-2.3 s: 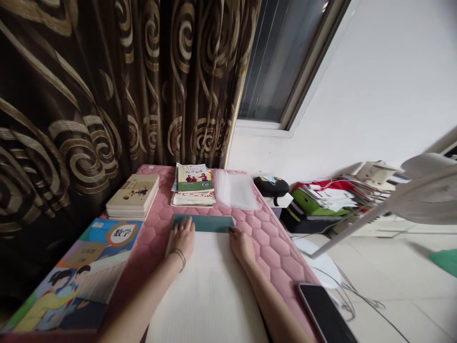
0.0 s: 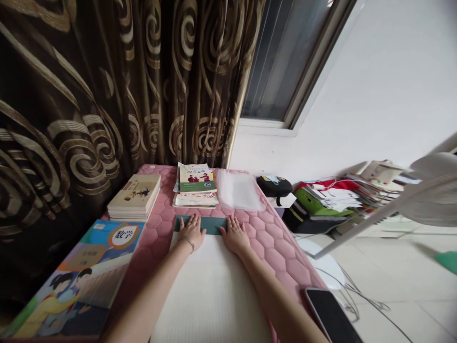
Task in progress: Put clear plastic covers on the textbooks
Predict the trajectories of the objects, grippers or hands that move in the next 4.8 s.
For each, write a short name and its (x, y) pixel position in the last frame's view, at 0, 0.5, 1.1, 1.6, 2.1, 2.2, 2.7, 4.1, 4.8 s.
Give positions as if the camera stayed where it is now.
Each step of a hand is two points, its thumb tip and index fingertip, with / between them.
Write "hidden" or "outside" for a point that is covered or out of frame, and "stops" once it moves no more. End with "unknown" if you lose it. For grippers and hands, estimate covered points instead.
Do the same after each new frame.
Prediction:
left hand: (205, 229)/(202, 218) (198, 230)/(200, 219) (186, 225)/(183, 215) (200, 228)/(198, 217) (197, 228)/(195, 217) (195, 228)/(192, 216) (189, 248)/(186, 234) outside/(230, 330) (190, 265)/(187, 248)
right hand: (221, 227)/(228, 217) (192, 226)/(195, 216) (223, 227)/(229, 218) (222, 227)/(229, 217) (204, 227)/(211, 218) (214, 227)/(222, 218) (221, 229)/(226, 218) (197, 239)/(198, 226) (177, 223)/(185, 221)

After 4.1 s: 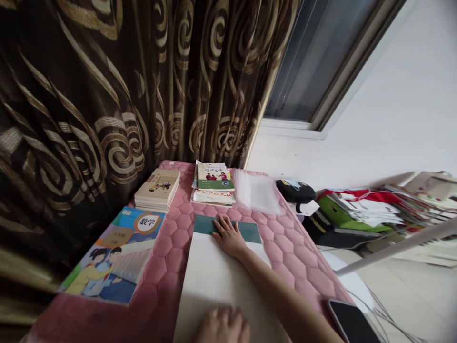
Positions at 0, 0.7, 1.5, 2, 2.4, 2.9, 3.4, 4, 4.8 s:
left hand: outside/(246, 321) (208, 255)/(204, 240) (206, 255)/(204, 240) (205, 255)/(203, 240) (206, 255)/(204, 240) (206, 255)/(203, 240) (208, 252)/(207, 237) (265, 261)/(261, 244) (263, 261)/(260, 245)
right hand: (214, 233)/(215, 220) (195, 216)/(202, 215) (194, 215)/(201, 214) (193, 233)/(199, 221) (193, 215)/(200, 216) (193, 216)/(202, 209) (232, 246)/(232, 233) (260, 238)/(265, 238) (260, 239)/(267, 236)

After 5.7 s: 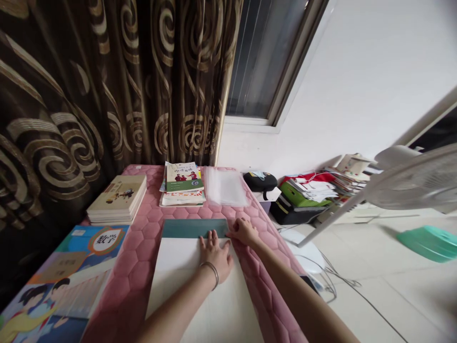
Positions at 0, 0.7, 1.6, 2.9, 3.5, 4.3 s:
left hand: (231, 257)/(229, 241) (231, 256)/(228, 240) (213, 244)/(208, 227) (171, 229)/(168, 220) (184, 230)/(176, 219) (183, 231)/(172, 219)
right hand: (228, 232)/(236, 229) (229, 236)/(236, 232) (216, 232)/(216, 220) (209, 228)/(214, 218) (208, 229)/(215, 218) (211, 227)/(217, 217)

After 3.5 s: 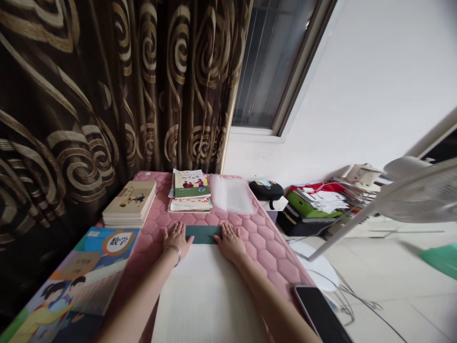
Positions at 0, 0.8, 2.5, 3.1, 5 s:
teal green book in a clear plastic cover: (202, 282) (203, 282) (217, 272) (214, 263) (186, 262)
left hand: (192, 235)/(185, 224) (191, 236)/(181, 224) (188, 332)/(195, 323) (162, 270)/(176, 266) (214, 342)/(213, 321)

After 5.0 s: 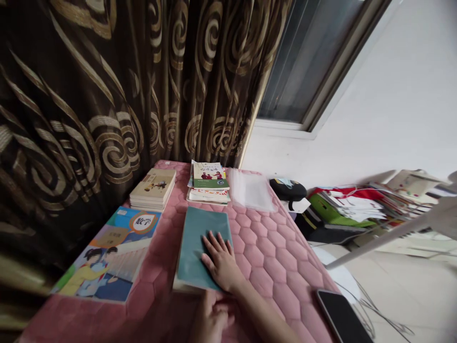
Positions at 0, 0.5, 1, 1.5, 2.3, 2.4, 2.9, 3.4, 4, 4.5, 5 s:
teal green book in a clear plastic cover: (204, 247) (207, 248) (206, 249) (207, 248) (213, 246) stops
left hand: (231, 322)/(229, 304) (199, 247)/(205, 238) (198, 246)/(194, 231) (180, 247)/(187, 230) (188, 243)/(195, 228) (188, 244)/(195, 228) (222, 222)/(217, 211) (202, 221)/(197, 209) (198, 229)/(195, 216) (198, 229)/(194, 216) (221, 222)/(217, 211)
right hand: (201, 255)/(202, 237) (202, 261)/(201, 240) (202, 237)/(200, 223) (223, 228)/(225, 220) (232, 241)/(231, 229) (228, 243)/(229, 230) (217, 251)/(219, 235) (216, 250)/(220, 235) (204, 231)/(205, 217) (221, 234)/(225, 222) (219, 246)/(217, 230)

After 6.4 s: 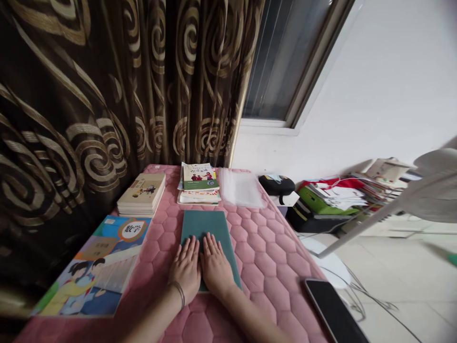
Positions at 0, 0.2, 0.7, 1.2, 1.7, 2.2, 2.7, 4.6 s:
teal green book in a clear plastic cover: (206, 248) (205, 248) (206, 248) (205, 248) (205, 248) (208, 248) (206, 248) (212, 256)
left hand: (197, 262)/(200, 242) (198, 262)/(199, 242) (197, 262)/(199, 242) (211, 264)/(209, 243) (199, 264)/(196, 244) (200, 265)/(196, 244) (184, 257)/(189, 244) (252, 269)/(245, 259)
right hand: (203, 255)/(203, 239) (213, 261)/(214, 243) (207, 264)/(207, 246) (221, 269)/(216, 250) (218, 269)/(214, 251) (205, 227)/(203, 216) (205, 248)/(202, 233) (232, 238)/(230, 241)

